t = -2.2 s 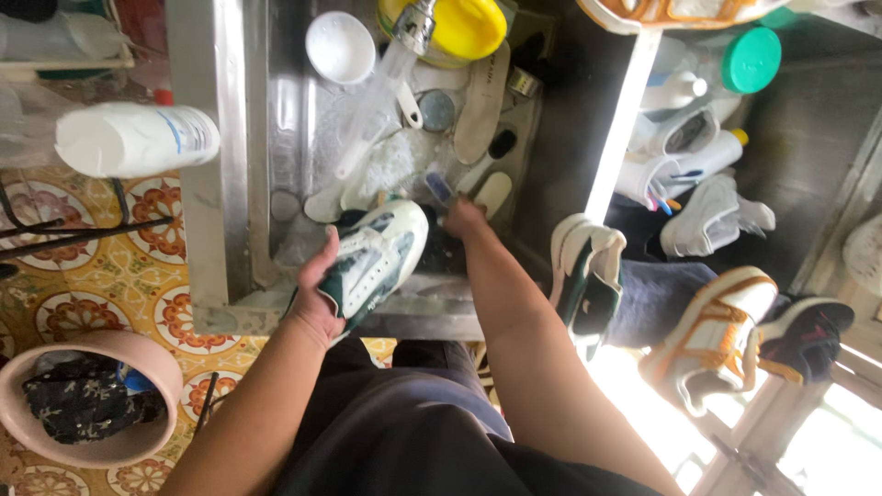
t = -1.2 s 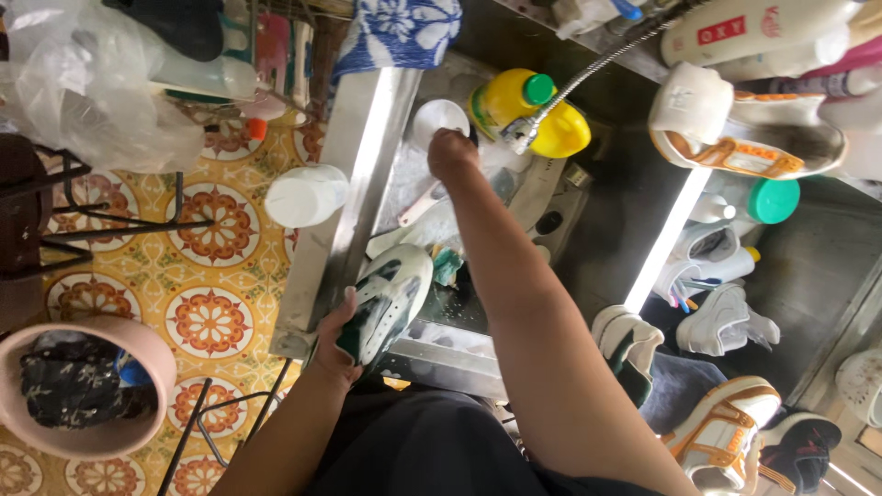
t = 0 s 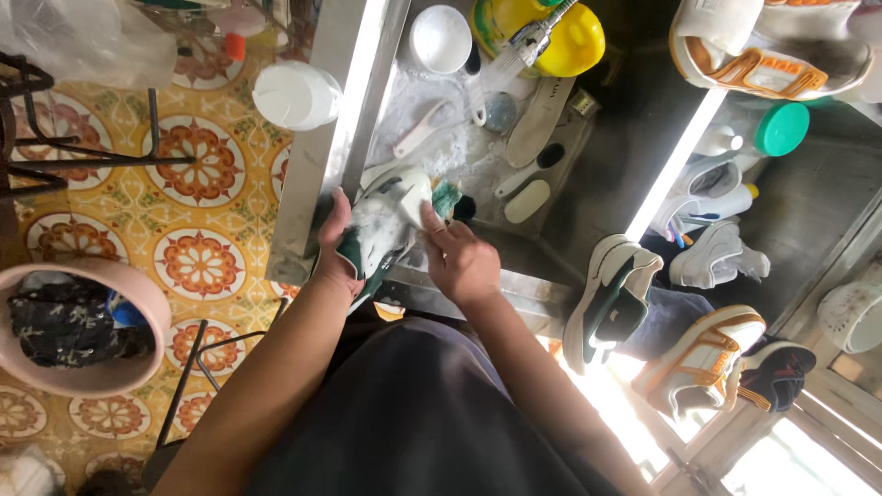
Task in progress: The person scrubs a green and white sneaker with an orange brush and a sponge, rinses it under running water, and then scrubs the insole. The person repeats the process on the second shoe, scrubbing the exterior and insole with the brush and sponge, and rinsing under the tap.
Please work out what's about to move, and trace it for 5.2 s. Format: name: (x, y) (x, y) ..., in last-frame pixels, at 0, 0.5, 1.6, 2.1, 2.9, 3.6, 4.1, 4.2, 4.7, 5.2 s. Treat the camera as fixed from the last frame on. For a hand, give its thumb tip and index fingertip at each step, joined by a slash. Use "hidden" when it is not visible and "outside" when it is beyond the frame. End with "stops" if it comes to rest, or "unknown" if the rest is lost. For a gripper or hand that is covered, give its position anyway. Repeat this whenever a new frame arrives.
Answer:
green and white sneaker: (382, 227) (383, 230) (403, 301) (456, 357) (414, 252) (444, 177) (345, 251) (345, 245) (374, 241) (531, 358)
white scrub brush: (418, 207) (404, 256) (525, 294) (560, 441) (567, 360) (547, 225) (530, 179) (526, 169) (508, 119) (607, 355)
left hand: (331, 193)/(388, 197) (324, 192)/(390, 196) (463, 365)/(479, 284) (514, 444)/(528, 349) (395, 325)/(394, 312) (468, 156)/(461, 142) (379, 275)/(388, 271) (375, 281)/(377, 272) (411, 237)/(410, 209) (560, 385)/(580, 338)
right hand: (418, 255)/(407, 221) (421, 270)/(414, 243) (511, 328)/(516, 298) (557, 458)/(564, 437) (560, 387)/(580, 358) (545, 258)/(556, 224) (435, 62)/(440, 50) (432, 61)/(437, 54) (507, 170)/(512, 144) (613, 388)/(639, 365)

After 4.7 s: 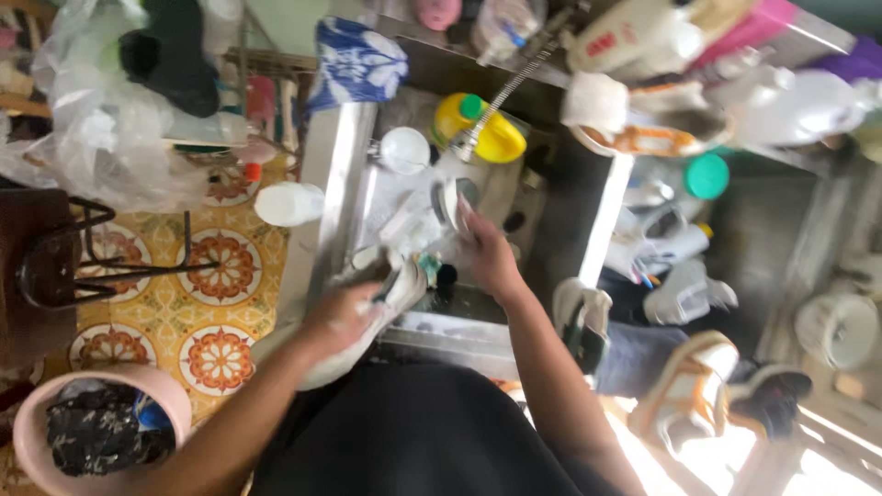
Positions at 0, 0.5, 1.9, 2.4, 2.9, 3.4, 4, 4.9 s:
green and white sneaker: (356, 320) (468, 390) (448, 437) (446, 426) (457, 437) (521, 457) (446, 482) outside
white scrub brush: (449, 207) (525, 378) (520, 446) (561, 410) (480, 442) (606, 427) outside outside
left hand: (385, 311)/(383, 289) (494, 409)/(506, 368) (476, 473)/(495, 427) (469, 474)/(481, 439) (473, 471)/(496, 427) outside/(504, 433) outside/(517, 494) outside/(490, 475)
right hand: (456, 245)/(457, 225) (541, 406)/(550, 382) (532, 477)/(538, 449) (530, 465)/(552, 435) (507, 464)/(512, 440) (595, 473)/(599, 418) outside outside

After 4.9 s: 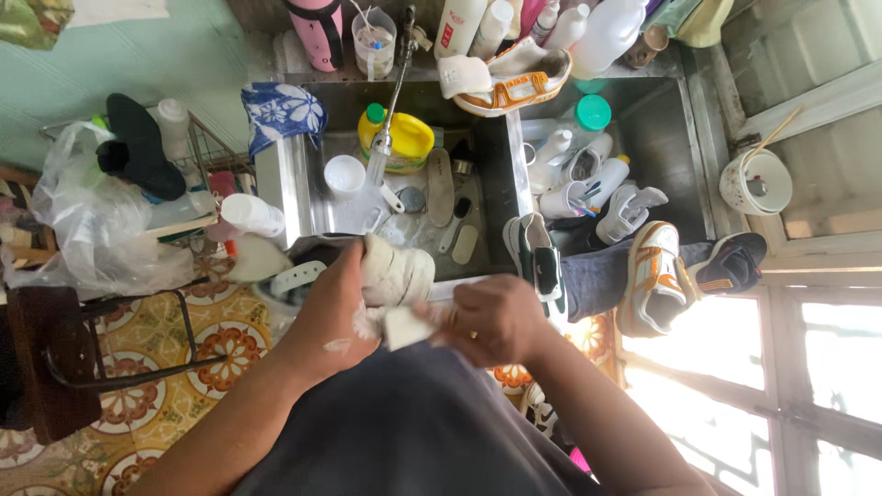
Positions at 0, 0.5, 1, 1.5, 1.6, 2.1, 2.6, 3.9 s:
green and white sneaker: (356, 280) (373, 270) (407, 301) (377, 306) (373, 297) (316, 323) (313, 321) (344, 319)
white scrub brush: (409, 327) (467, 259) (427, 290) (389, 300) (360, 331) (350, 226) (344, 169) (355, 296)
left hand: (410, 313)/(381, 246) (416, 320)/(402, 255) (408, 346)/(405, 313) (364, 352)/(364, 327) (356, 355)/(352, 326) (262, 368)/(266, 361) (291, 364)/(286, 352) (323, 356)/(333, 349)
right hand: (442, 328)/(424, 292) (473, 284)/(476, 278) (439, 311)/(428, 283) (405, 314)/(395, 297) (389, 322)/(374, 308) (356, 185)/(361, 179) (357, 186)/(359, 183) (392, 292)/(379, 284)

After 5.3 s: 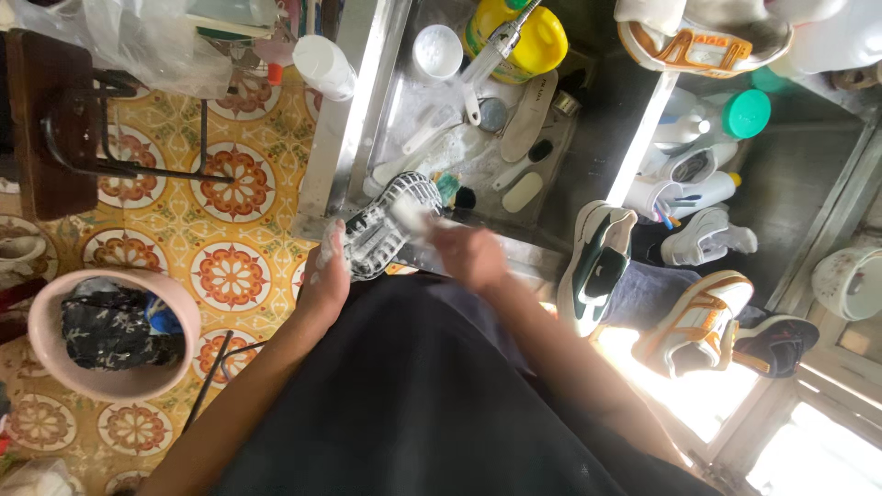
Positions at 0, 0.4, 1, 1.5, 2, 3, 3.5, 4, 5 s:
green and white sneaker: (383, 227) (388, 226) (390, 227) (383, 233) (374, 236) (368, 235) (371, 236) (370, 233) (491, 236)
white scrub brush: (412, 215) (363, 254) (360, 254) (408, 242) (419, 231) (437, 184) (395, 203) (422, 185) hidden
left hand: (336, 234)/(340, 237) (341, 244)/(345, 243) (346, 246)/(345, 240) (354, 223)/(362, 232) (350, 249)/(355, 254) (336, 259)/(338, 259) (348, 258)/(350, 254) (346, 251)/(350, 247) (440, 361)/(487, 399)
right hand: (429, 266)/(419, 253) (415, 260)/(409, 248) (412, 262)/(408, 254) (425, 268)/(423, 259) (440, 257)/(435, 240) (436, 219)/(430, 218) (422, 211)/(416, 202) (436, 214)/(431, 195) (524, 253)/(460, 250)

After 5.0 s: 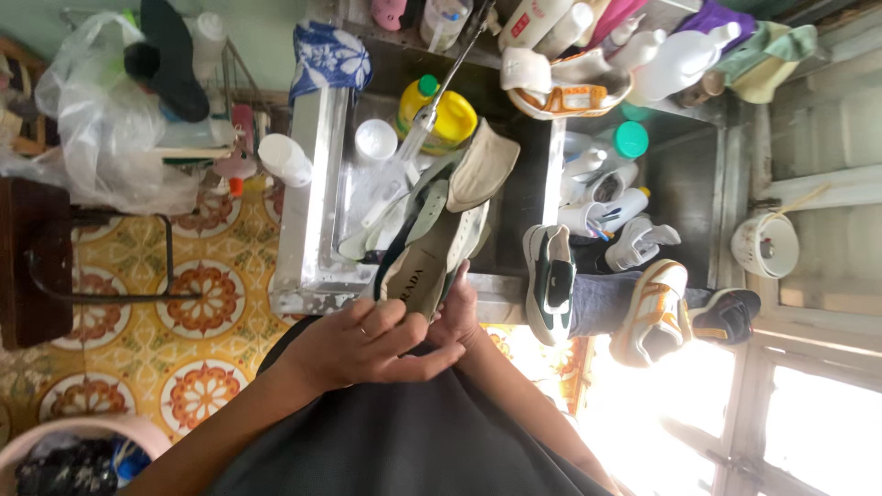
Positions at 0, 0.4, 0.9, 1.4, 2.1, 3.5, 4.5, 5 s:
green and white sneaker: (434, 241) (423, 259) (453, 268) (510, 301) (495, 253) (478, 231) (456, 264) (495, 256)
white scrub brush: hidden hidden hidden hidden (571, 228) (551, 217) (538, 277) (581, 262)
white insole: (418, 280) (394, 332) hidden hidden hidden hidden hidden hidden
left hand: (415, 332)/(454, 343) (367, 311)/(390, 241) (394, 293)/(374, 253) (482, 315)/(501, 298) (502, 264)/(513, 245) (474, 235)/(487, 217) (445, 275)/(457, 272) (495, 230)/(508, 221)
right hand: (468, 258)/(418, 269) (461, 295)/(419, 238) (438, 326)/(433, 282) (483, 337)/(508, 302) (518, 267)/(529, 234) (496, 249)/(508, 225) (471, 305)/(486, 280) (495, 281)/(510, 260)

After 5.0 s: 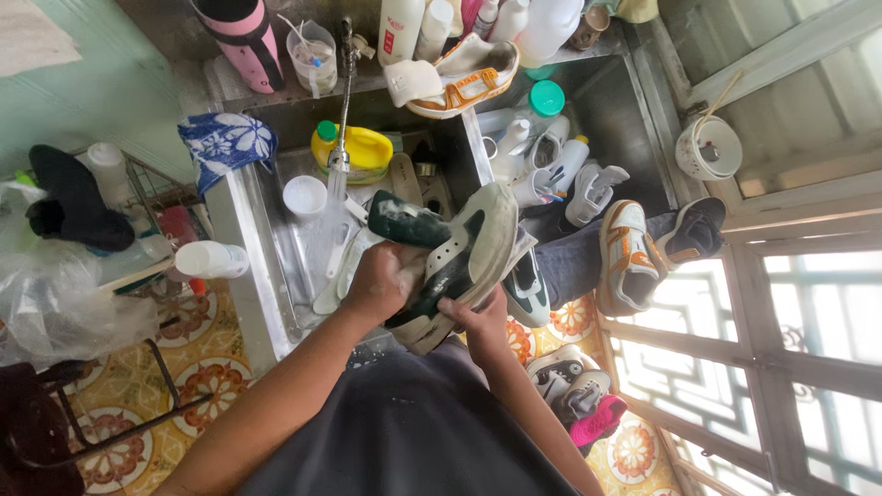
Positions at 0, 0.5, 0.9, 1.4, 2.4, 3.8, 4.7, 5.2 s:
green and white sneaker: (452, 269) (463, 260) (409, 248) (399, 224) stops
white scrub brush: (518, 254) (499, 237) (430, 219) (308, 194) (390, 306) (424, 287) (413, 275) (379, 292)
white insole: hidden (335, 272) (313, 328) (292, 333) (398, 295) (393, 300) (391, 298) (397, 293)
left hand: (422, 259)/(433, 244) (339, 286)/(340, 267) (318, 347)/(304, 325) (287, 369)/(270, 349) (372, 328)/(378, 317) (366, 326)/(369, 321) stops
right hand: (444, 304)/(455, 276) (463, 263)/(472, 265) (409, 240)/(417, 249) (312, 205)/(317, 205) (417, 325)/(409, 299) (415, 312)/(415, 301) (412, 300)/(408, 297) (405, 296)/(399, 299)

